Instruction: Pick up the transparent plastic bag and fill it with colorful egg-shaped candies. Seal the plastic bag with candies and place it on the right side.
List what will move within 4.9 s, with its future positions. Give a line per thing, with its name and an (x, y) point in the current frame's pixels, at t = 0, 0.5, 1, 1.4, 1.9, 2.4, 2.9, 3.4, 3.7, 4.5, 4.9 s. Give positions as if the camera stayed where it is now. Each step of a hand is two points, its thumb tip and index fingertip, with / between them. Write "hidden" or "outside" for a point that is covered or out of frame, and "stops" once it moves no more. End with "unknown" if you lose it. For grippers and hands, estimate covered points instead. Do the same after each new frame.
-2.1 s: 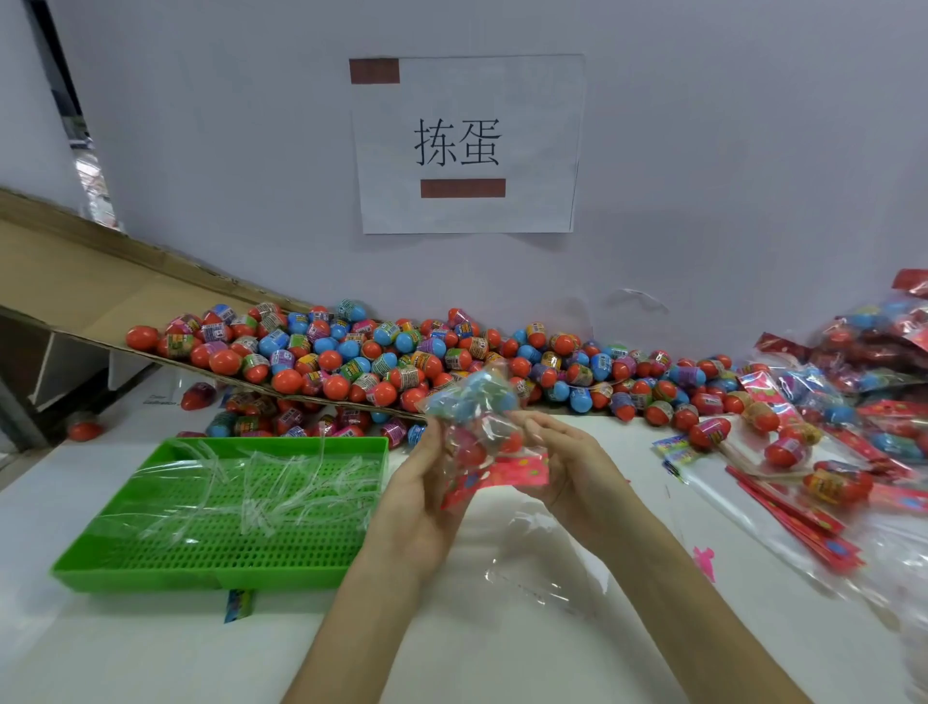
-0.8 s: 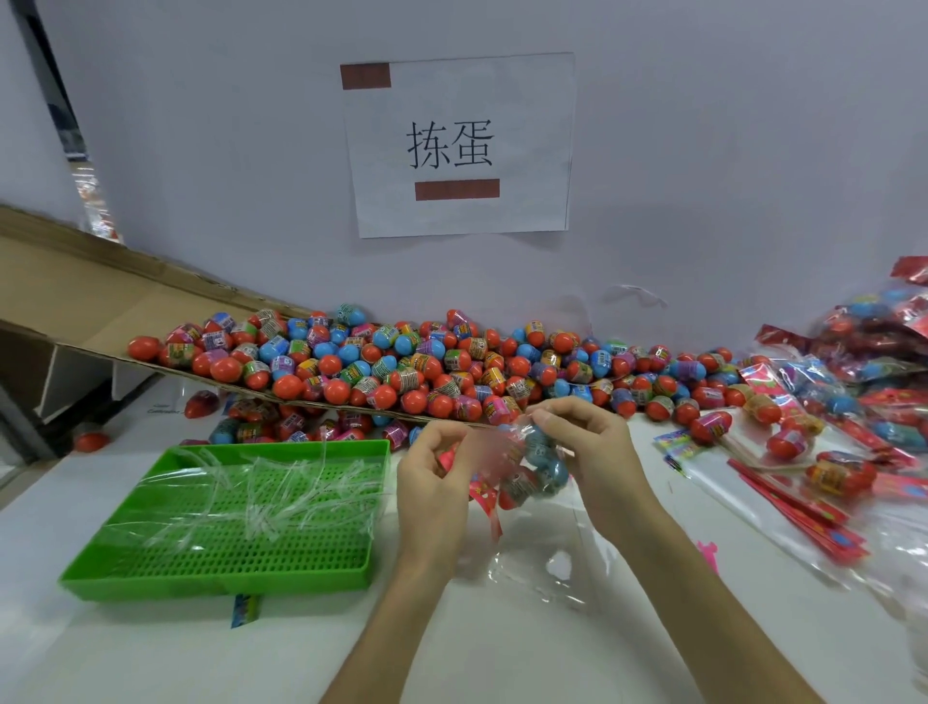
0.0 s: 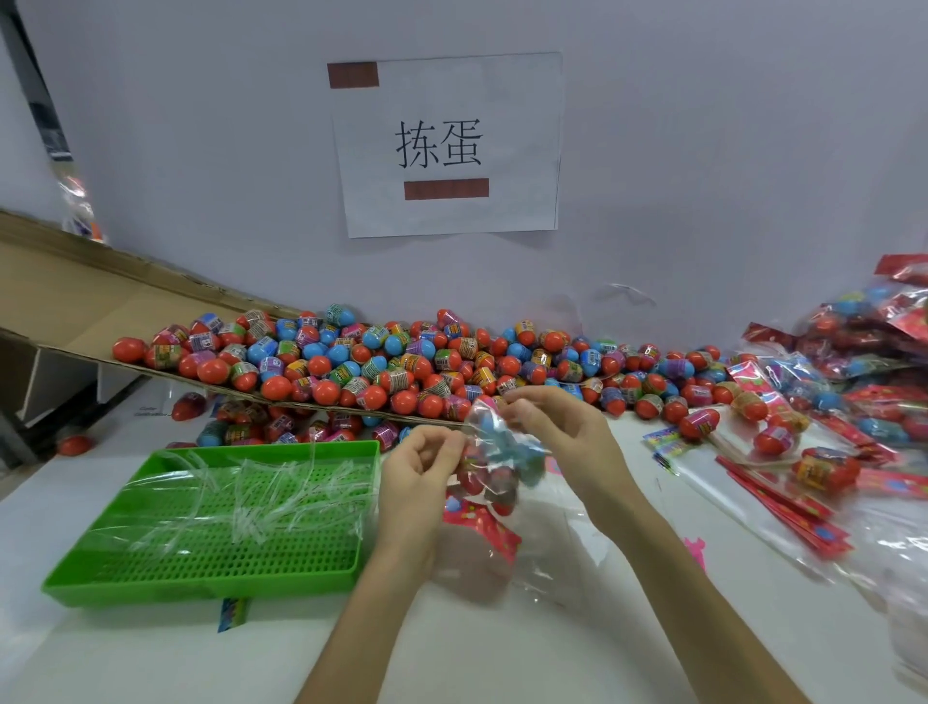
clear candy bag with red header (pre-filled): (493, 476) (475, 445) (491, 448) (499, 458) (490, 465) (488, 474) (500, 486) (520, 514) (582, 534) (897, 354) (897, 354)
clear plastic bag with red floral header: (542, 552) (542, 552) (542, 552) (542, 552) (542, 552) (542, 552) (542, 552) (542, 552) (554, 543) (575, 528) (551, 522)
left hand: (458, 438)/(465, 443) (439, 447)/(431, 437) (475, 431)/(475, 413) (463, 439)/(469, 423) (447, 426)/(456, 420) (451, 431)/(452, 419) (469, 437)/(469, 423) (487, 450)/(479, 422) (444, 429)/(446, 418) (527, 512)/(532, 469) (519, 504)/(512, 458)
right hand: (509, 405)/(504, 401) (509, 422)/(507, 437) (516, 421)/(505, 422) (500, 429)/(509, 430) (509, 415)/(503, 419) (508, 423)/(498, 428) (491, 437)/(490, 445) (496, 457)/(501, 454) (530, 482)/(520, 476) (537, 463)/(532, 444) (528, 472)/(529, 465)

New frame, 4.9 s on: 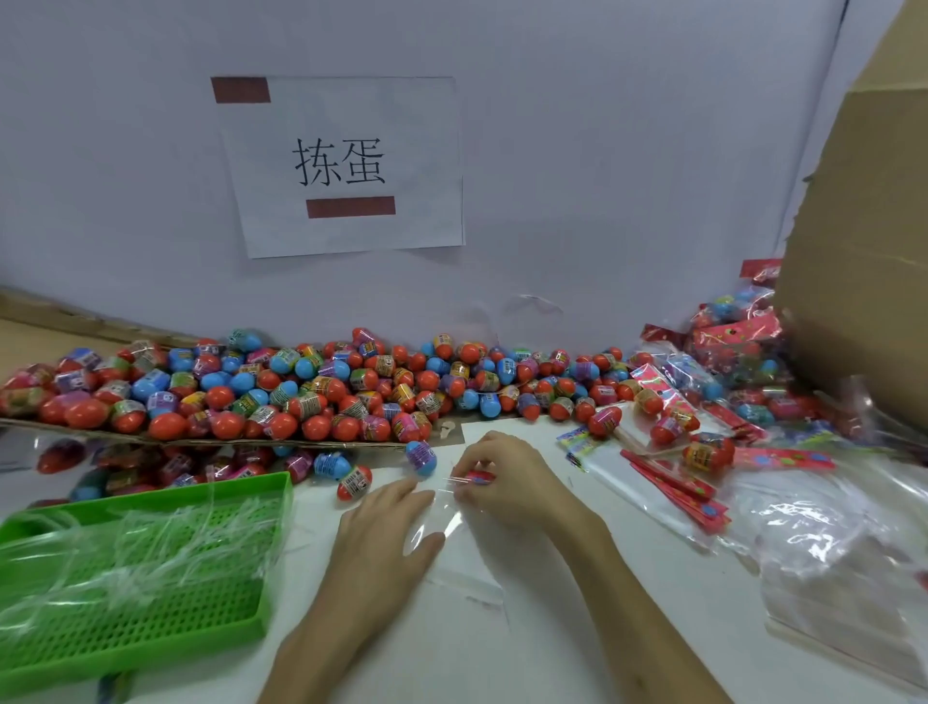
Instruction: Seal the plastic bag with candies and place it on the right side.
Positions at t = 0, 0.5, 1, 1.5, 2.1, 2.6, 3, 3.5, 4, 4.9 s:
clear plastic bag with red floral header: (457, 537) (425, 505) (417, 456) (364, 442) (397, 429) (353, 442) (329, 450) (277, 471) (270, 474) (306, 475)
blue egg candy with purple label: (420, 457) (420, 457) (420, 457) (420, 457) (420, 457) (420, 457) (420, 457) (420, 457) (363, 459) (297, 469)
left hand: (440, 520)/(432, 474) (411, 498)/(421, 496) (394, 475)/(394, 487) (359, 451)/(349, 484) (394, 460)/(392, 480) (372, 433)/(370, 398) (350, 441)/(374, 416) (315, 446)/(335, 426) (309, 446)/(327, 425) (367, 456)/(376, 428)
right hand: (449, 486)/(449, 479) (444, 434)/(438, 429) (430, 437)/(432, 404) (386, 484)/(378, 459) (434, 421)/(432, 420) (408, 451)/(411, 442) (394, 460)/(402, 462) (458, 450)/(447, 428) (391, 478)/(403, 434) (383, 463)/(391, 450)

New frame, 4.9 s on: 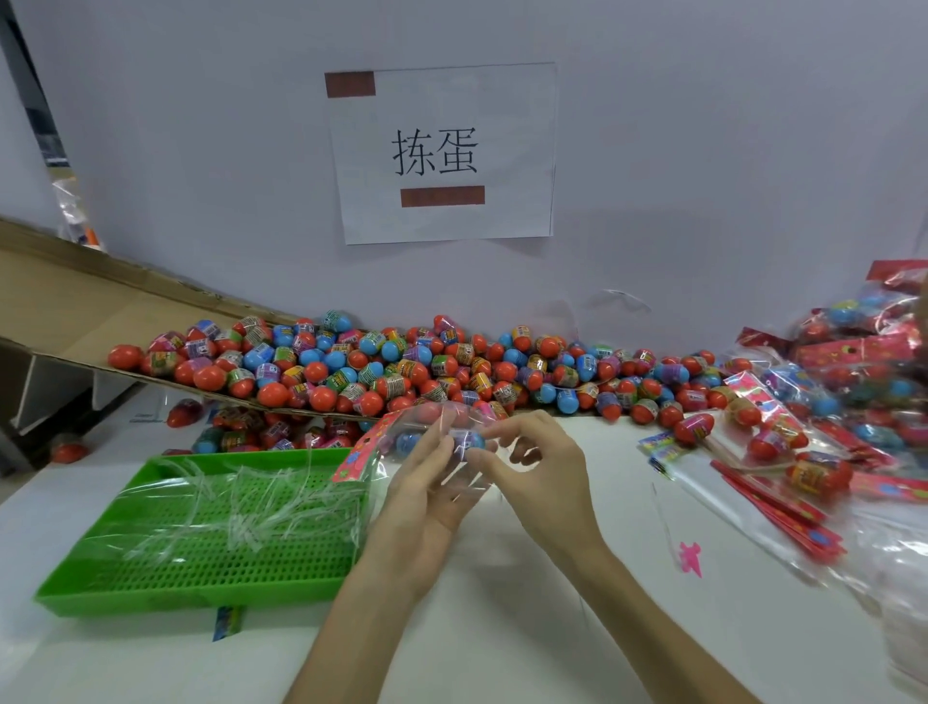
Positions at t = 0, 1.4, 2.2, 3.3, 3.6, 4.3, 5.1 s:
clear plastic bag with red floral header: (413, 450) (387, 448) (384, 449) (415, 450) (410, 453) (411, 451) (452, 423)
blue egg candy with purple label: (410, 443) (384, 453) (381, 452) (399, 461) (390, 464) (387, 459) (437, 434)
blue egg candy with printed label: (467, 443) (419, 447) (412, 446) (428, 450) (407, 446) (403, 431) hidden
red egg candy with purple label: hidden hidden (500, 411) (458, 432) (434, 433) (440, 436) (503, 442)
red egg candy with printed label: hidden hidden (497, 443) (502, 458) (475, 450) (439, 468) (482, 422)
left hand: (452, 439)/(459, 413) (413, 429)/(422, 416) (413, 427)/(415, 413) (471, 451)/(485, 454) (454, 444)/(473, 440) (447, 442)/(469, 431) (470, 434)/(487, 426)
right hand: (467, 447)/(477, 435) (447, 426)/(458, 386) (485, 431)/(489, 400) (469, 459)/(472, 450) (464, 463)/(465, 436) (482, 450)/(475, 397) (511, 430)/(499, 438)

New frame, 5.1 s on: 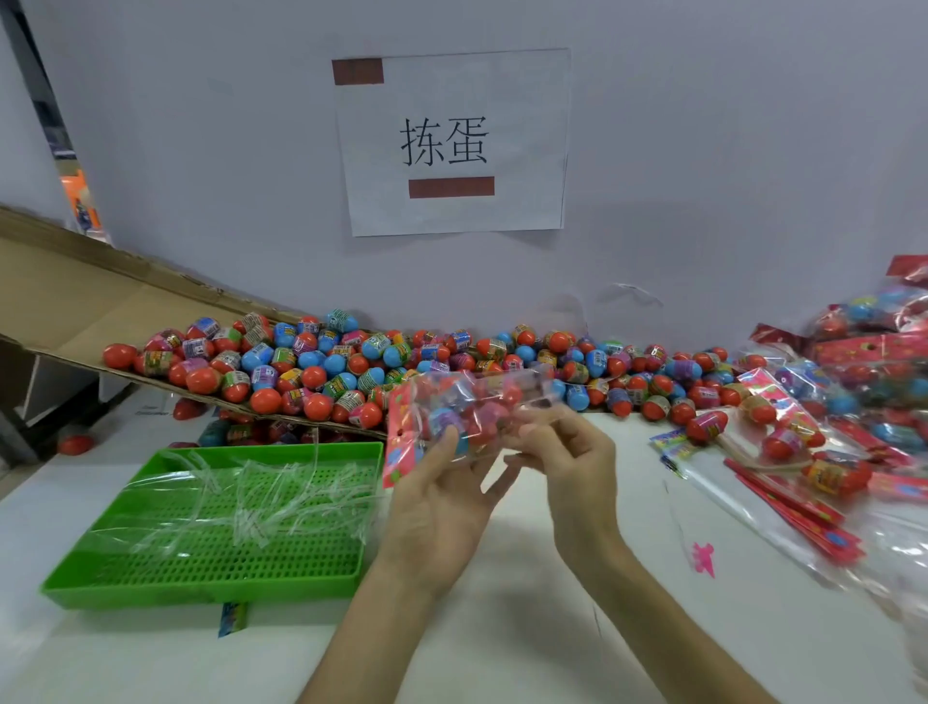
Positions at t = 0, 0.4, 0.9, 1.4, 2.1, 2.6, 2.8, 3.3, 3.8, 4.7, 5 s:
clear plastic bag with red floral header: (461, 418) (532, 454) (522, 474) (498, 492) (502, 485) (496, 480) (501, 495) (515, 524) stops
blue egg candy with purple label: (447, 430) (546, 478) (546, 482) (519, 507) (526, 497) (519, 495) (523, 511) (529, 537) (529, 540) (530, 546) (525, 547)
blue egg candy with printed label: hidden hidden (502, 474) (477, 510) (483, 503) (478, 501) (482, 515) (499, 537) (499, 541) (503, 540) (493, 542)
red egg candy with purple label: (513, 438) (548, 441) (529, 459) (511, 476) (516, 466) (507, 463) (511, 477) (518, 489) (525, 502) (530, 511) (523, 510)
red egg candy with printed label: (492, 418) (522, 427) (496, 431) (470, 473) (474, 471) (465, 463) (472, 471) (503, 492) (504, 492) (511, 485) (498, 491)
thin clear adhesive backing strip: hidden hidden hidden hidden hidden hidden hidden hidden hidden (519, 436) (549, 429)
left hand: (480, 430)/(497, 422) (524, 450)/(513, 419) (528, 467)/(524, 437) (469, 442)/(480, 433) (478, 437)/(486, 434) (448, 422)/(466, 410) (456, 432)/(468, 417) (492, 450)/(506, 425) (494, 450)/(518, 430) (502, 451)/(528, 434) (484, 452)/(506, 445)
right hand: (521, 427)/(509, 434) (560, 408)/(560, 422) (512, 421)/(513, 419) (487, 439)/(497, 442) (503, 420)/(501, 416) (525, 413)/(516, 415) (527, 418)/(538, 403) (496, 435)/(496, 418) (494, 436)/(496, 429) (518, 422)/(517, 422) (567, 391)/(567, 387)

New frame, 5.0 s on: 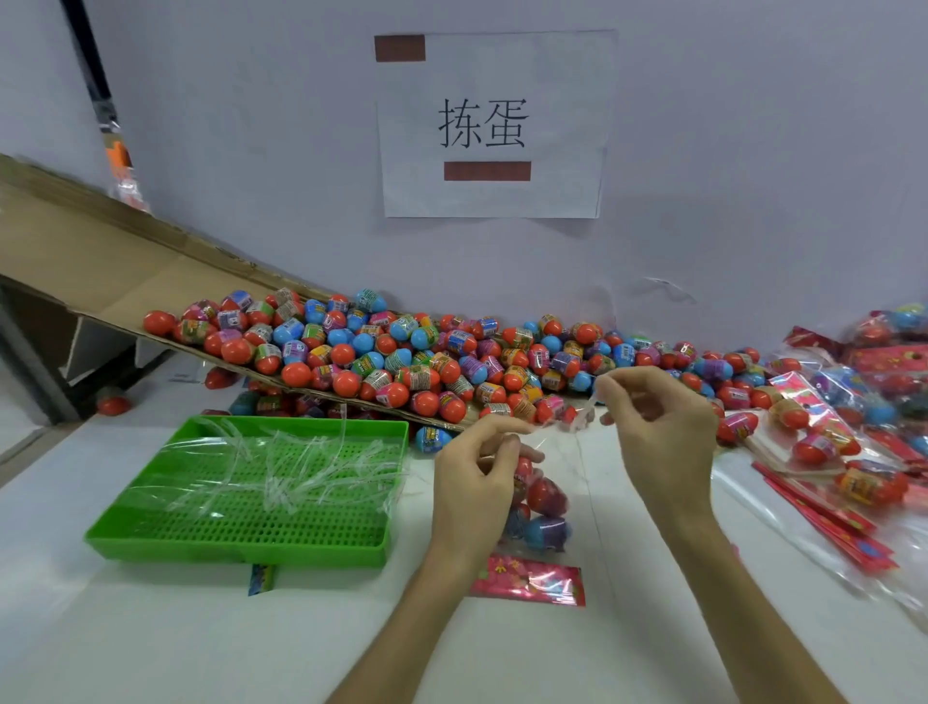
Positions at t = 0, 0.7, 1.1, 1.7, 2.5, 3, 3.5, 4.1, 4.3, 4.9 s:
clear plastic bag with red floral header: (536, 515) hidden hidden (491, 500) (505, 479) (518, 472) (527, 473) (538, 476) (537, 477) (550, 475)
blue egg candy with purple label: (547, 533) hidden hidden (508, 516) (525, 495) (539, 475) (547, 474) (563, 475) (563, 476) (573, 480)
blue egg candy with printed label: (515, 525) hidden hidden (468, 512) (483, 489) (498, 480) (507, 478) (523, 485) stops
red egg candy with purple label: (547, 496) hidden hidden (503, 484) (522, 464) (529, 446) (536, 442) (550, 445) hidden hidden
red egg candy with printed label: (522, 476) hidden hidden (470, 473) (485, 451) (492, 441) (501, 439) (511, 446) stops
thin clear adhesive backing strip: (577, 418) (355, 438) (229, 449) hidden hidden hidden hidden hidden hidden hidden

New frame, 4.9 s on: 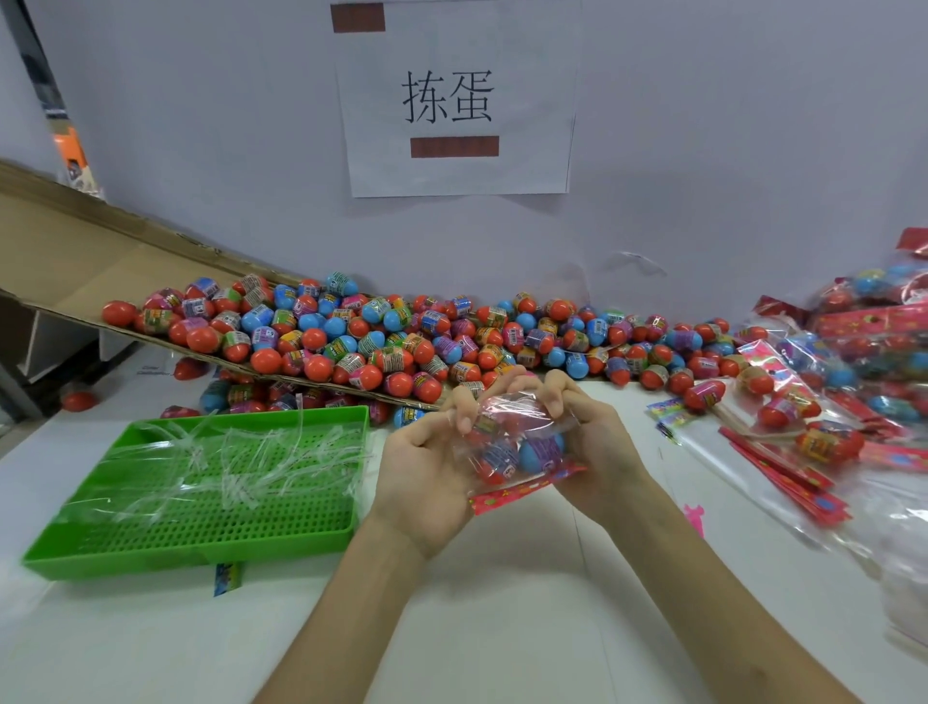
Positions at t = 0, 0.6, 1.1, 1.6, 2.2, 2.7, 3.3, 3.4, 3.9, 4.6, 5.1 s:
clear plastic bag with red floral header: (519, 447) (528, 452) (517, 443) (511, 437) (497, 428) (515, 404) (510, 453) (509, 451) (512, 456) (501, 462) (497, 474)
blue egg candy with purple label: (541, 451) (545, 449) (533, 440) (529, 432) (514, 427) hidden hidden hidden hidden hidden hidden
blue egg candy with printed label: (496, 459) (500, 453) (489, 447) (486, 440) (483, 430) hidden hidden hidden hidden hidden hidden
red egg candy with printed label: (481, 421) (481, 421) (471, 415) (461, 412) hidden hidden hidden hidden hidden hidden hidden
left hand: (477, 411)/(470, 430) (492, 449)/(487, 394) (484, 441)/(501, 385) (475, 437)/(483, 382) (478, 429)/(474, 365) (481, 405)/(480, 406) (483, 414)/(488, 417) (482, 411)/(488, 418) (490, 413)/(492, 413) (478, 409)/(484, 422) (503, 411)/(505, 426)
right hand: (533, 399)/(543, 412) (541, 404)/(556, 412) (516, 412)/(533, 405) (531, 395)/(507, 358) (507, 397)/(507, 372) (535, 379)/(545, 356) (525, 395)/(514, 392) (525, 397)/(515, 395) (524, 399)/(514, 381) (498, 404)/(493, 413) (504, 415)/(508, 428)

